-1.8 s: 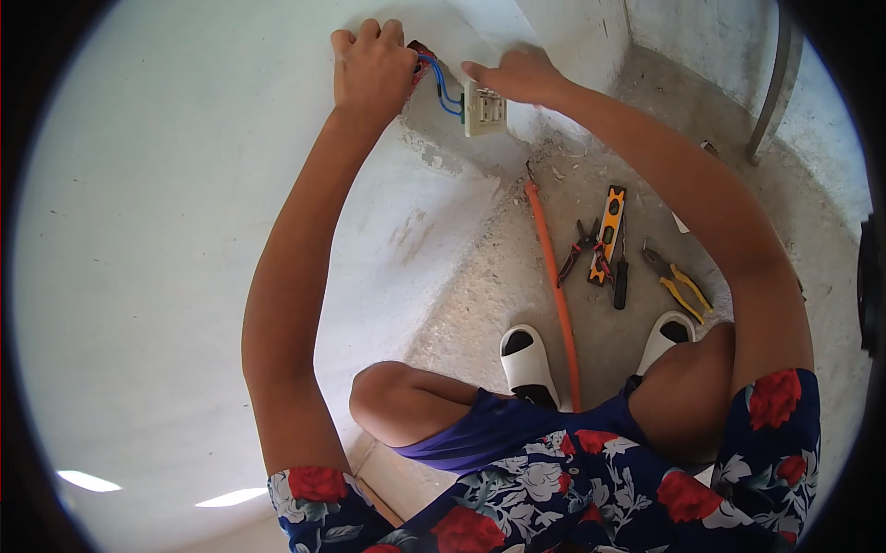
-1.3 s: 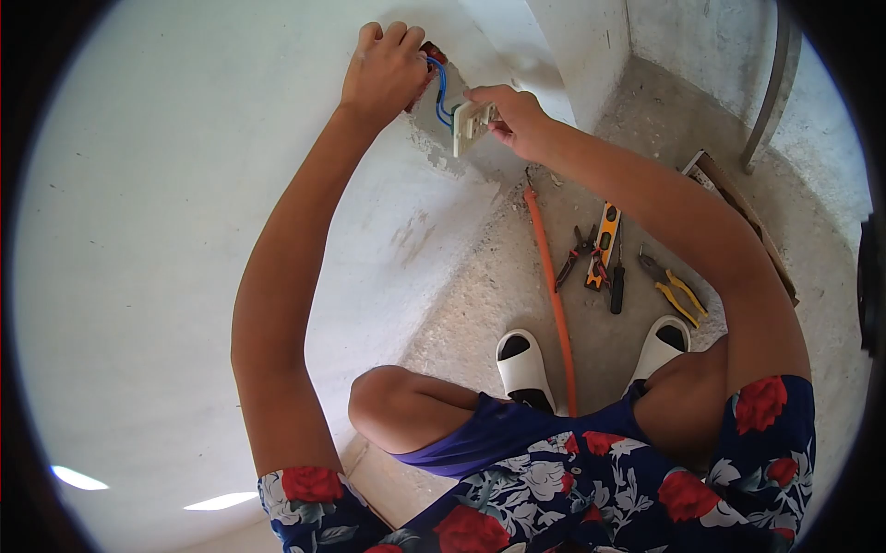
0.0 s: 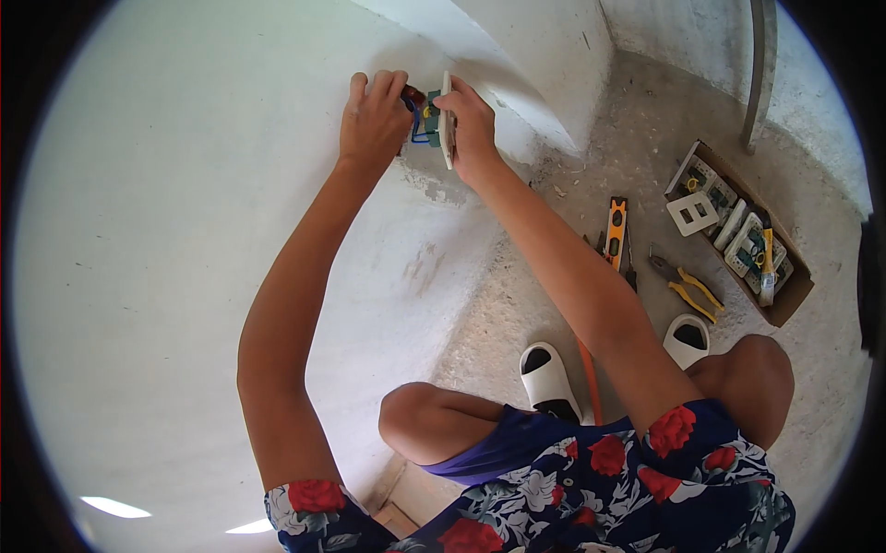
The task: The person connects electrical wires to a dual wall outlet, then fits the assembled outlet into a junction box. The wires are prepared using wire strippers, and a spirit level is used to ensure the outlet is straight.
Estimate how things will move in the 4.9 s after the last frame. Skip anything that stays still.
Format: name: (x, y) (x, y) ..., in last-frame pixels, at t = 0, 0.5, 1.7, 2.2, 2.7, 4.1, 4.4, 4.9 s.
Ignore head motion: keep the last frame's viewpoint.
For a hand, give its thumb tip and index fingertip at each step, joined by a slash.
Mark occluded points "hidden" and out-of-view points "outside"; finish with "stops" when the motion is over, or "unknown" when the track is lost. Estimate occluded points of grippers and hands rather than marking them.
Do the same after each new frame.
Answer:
white dual wall outlet: (442, 120) (428, 121) (428, 126) (436, 130) (445, 123) (441, 129) (432, 134) (427, 142)
left hand: (394, 112)/(388, 109) (402, 172)/(387, 164) (393, 149)/(401, 128) (404, 140)/(416, 129) (408, 144)/(410, 129) (406, 143)/(423, 151) (397, 142)/(409, 133) (396, 149)/(399, 134)
right hand: (438, 97)/(437, 78) (425, 100)/(439, 78) (427, 103)/(431, 82) (416, 100)/(420, 113) (428, 97)/(429, 109) (431, 97)/(428, 117) (420, 98)/(436, 96) (409, 102)/(422, 98)

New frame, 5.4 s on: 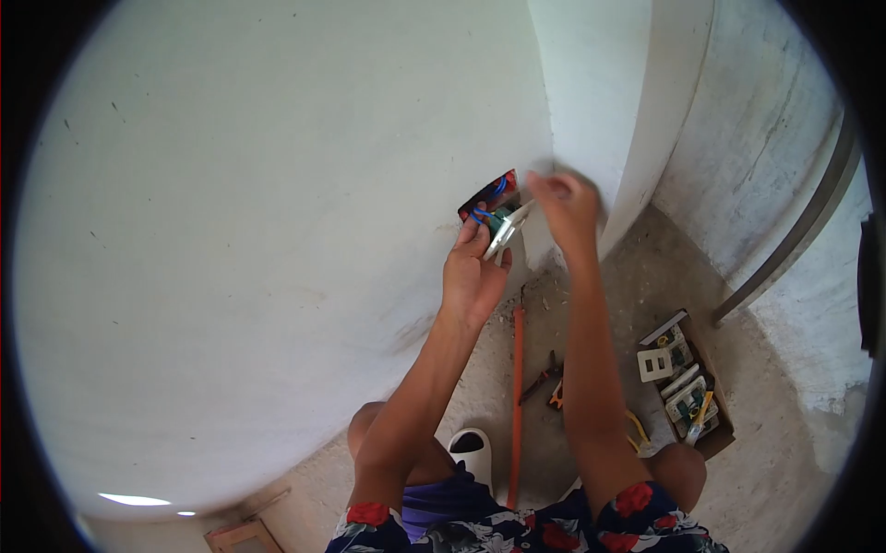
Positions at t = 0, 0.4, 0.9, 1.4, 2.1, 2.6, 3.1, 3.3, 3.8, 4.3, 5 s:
white dual wall outlet: (505, 228) (504, 227) (507, 208) (510, 218) (517, 222) (510, 218) (510, 224) stops
blue electrical wires: (487, 203) (486, 205) (479, 208) (486, 208) (489, 196) (476, 197) (483, 198) (484, 198) (487, 194) (505, 191) (509, 187)
left hand: (482, 224)/(484, 203) (483, 222)/(490, 199) (474, 221)/(485, 205) (480, 224)/(485, 211) (461, 254)/(463, 203) (447, 247)/(447, 215) (461, 259)/(450, 209) (459, 243)/(455, 206) (481, 216)/(462, 236) (491, 222)/(481, 202) (504, 184)/(536, 145)
right hand: (523, 183)/(539, 189) (523, 195)/(508, 213) (505, 201)/(526, 193) (542, 194)/(565, 197) (525, 214)/(523, 208) (523, 205)/(524, 200) (517, 216)/(523, 200) stops

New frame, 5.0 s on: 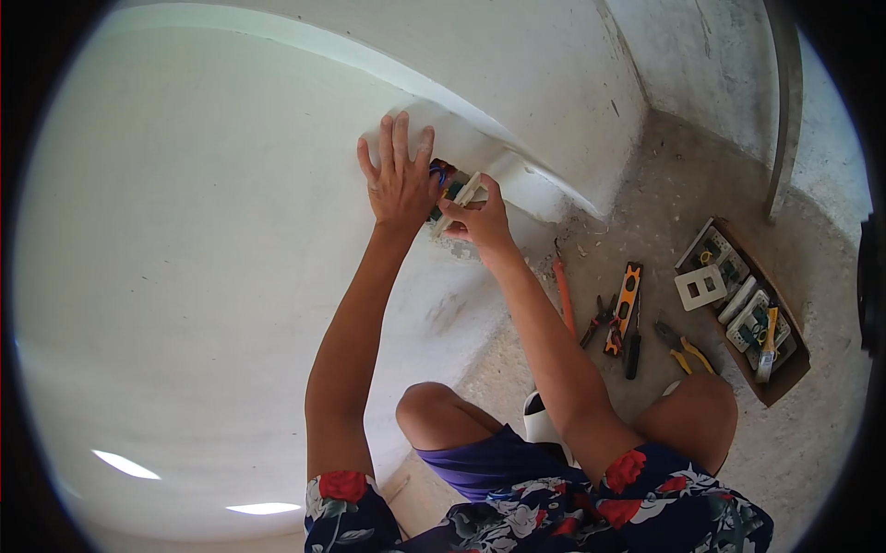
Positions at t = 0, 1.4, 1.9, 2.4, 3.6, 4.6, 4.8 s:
white dual wall outlet: (458, 202) (460, 205) (459, 206) (458, 205) (438, 216) (434, 212) (436, 209)
blue electrical wires: (439, 174) (440, 176) (444, 175) (432, 182) (431, 198) (415, 211) (413, 211)
left hand: (435, 173)/(432, 133) (442, 179)/(430, 186) (440, 170)/(437, 160) (415, 237)/(424, 235) (430, 224)/(435, 211) (424, 224)/(424, 205) (420, 225)/(422, 204)
right hand: (440, 201)/(472, 178) (445, 206)/(477, 179) (444, 206)/(475, 179) (447, 203)/(475, 180) (438, 181)/(448, 175) (443, 186)/(453, 159) (463, 190)/(474, 208)

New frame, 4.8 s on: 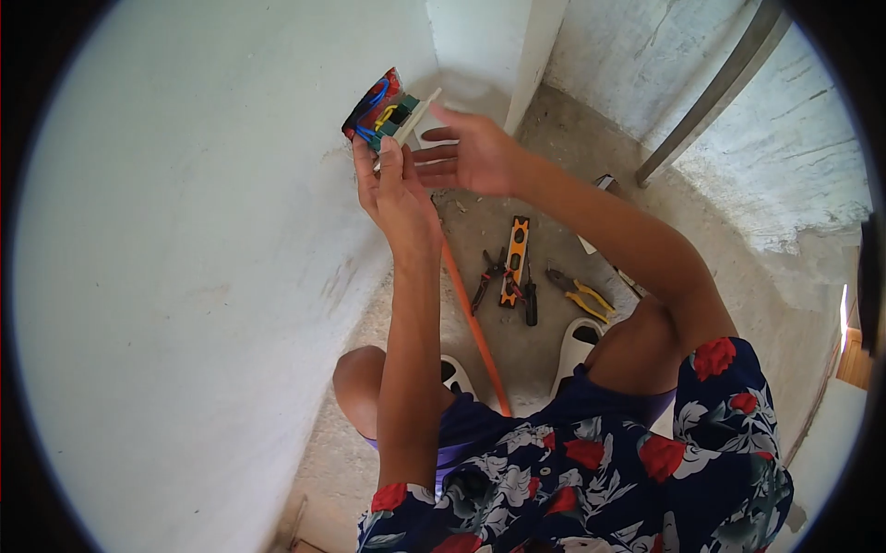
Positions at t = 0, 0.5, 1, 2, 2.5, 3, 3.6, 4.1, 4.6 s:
white dual wall outlet: (403, 123) (399, 109) (407, 101) (391, 121) stops
blue electrical wires: (367, 122) (366, 117) (367, 118) (387, 88) (396, 90) (386, 97) (381, 93) (378, 92) (371, 101)
left hand: (384, 139)/(369, 119) (367, 143)/(368, 126) (382, 137)/(365, 126) (367, 86)/(411, 14) (405, 73)/(403, 77) (383, 91)/(388, 79) (377, 94)/(393, 77) (375, 82)/(383, 71) (379, 188)/(363, 173)
right hand: (429, 108)/(416, 138) (393, 103)/(382, 115) (407, 92)/(386, 104) (385, 110)/(406, 105) (391, 107)/(408, 106) (393, 111)/(409, 107) (397, 111)/(411, 108) (395, 106)/(412, 101) (394, 107)/(410, 96)

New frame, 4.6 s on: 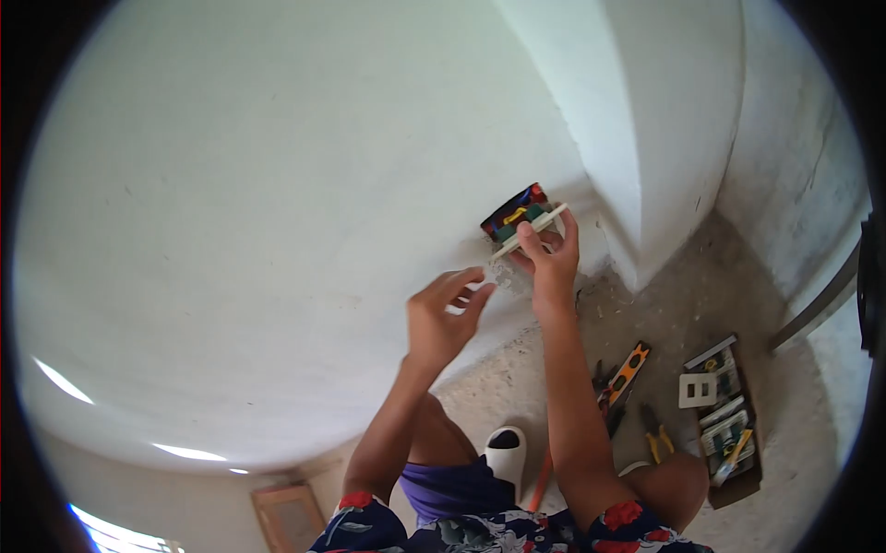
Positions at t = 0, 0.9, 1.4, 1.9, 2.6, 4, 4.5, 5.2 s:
left hand: (487, 287)/(479, 271) (494, 261)/(489, 254) (486, 257)/(485, 251) (486, 259)/(488, 251) (482, 254)/(483, 257) (478, 311)/(475, 300) (544, 433)/(560, 399) (468, 448)/(485, 422)
right hand: (522, 224)/(555, 208) (518, 217)/(553, 200) (502, 225)/(564, 183) (496, 261)/(564, 197) (484, 257)/(567, 191) (487, 254)/(554, 190) (540, 261)/(605, 190) (503, 249)/(547, 190)

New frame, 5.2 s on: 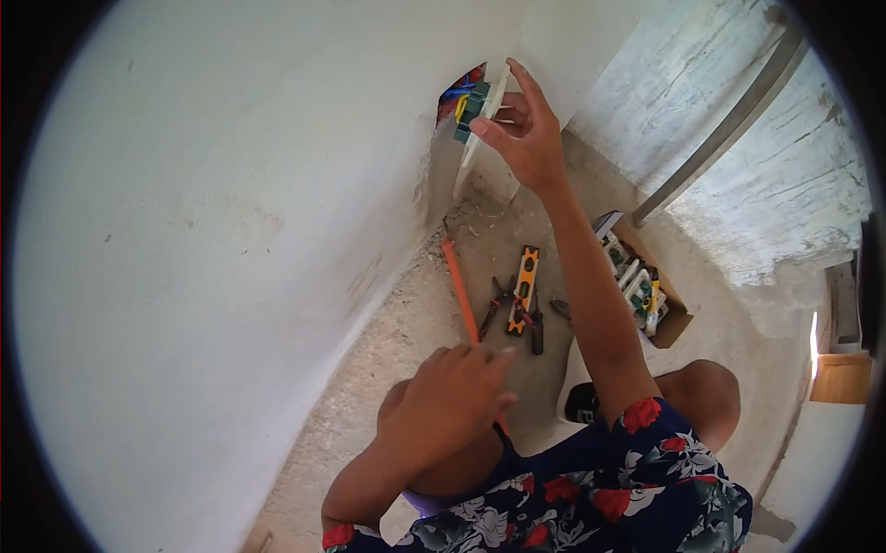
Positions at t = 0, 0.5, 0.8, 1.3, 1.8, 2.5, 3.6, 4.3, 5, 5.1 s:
white dual wall outlet: (479, 124) (486, 120) (488, 124) (492, 124) (527, 138) (551, 164) (545, 166) (529, 183) (524, 195) (526, 198)
blue electrical wires: (457, 94) (457, 94) (457, 94) (457, 94) (472, 101) (496, 105) (508, 102) (521, 101) (507, 112) (508, 114)
left hand: (513, 395)/(510, 352) (506, 406)/(485, 358) (510, 257)/(500, 214) (454, 113)/(442, 130) (468, 124)/(467, 129) (523, 124)/(508, 116) (533, 108)/(519, 120) (507, 107)/(507, 87) (490, 108)/(497, 93) (492, 107)/(495, 91)
right hand: (471, 124)/(506, 67) (499, 110)/(487, 94) (503, 118)/(483, 101) (501, 150)/(495, 104) (533, 167)/(534, 105) (553, 196)/(556, 136) (554, 191)/(550, 140) (565, 157)/(518, 142) (553, 162)/(501, 146) (556, 166)/(501, 148)

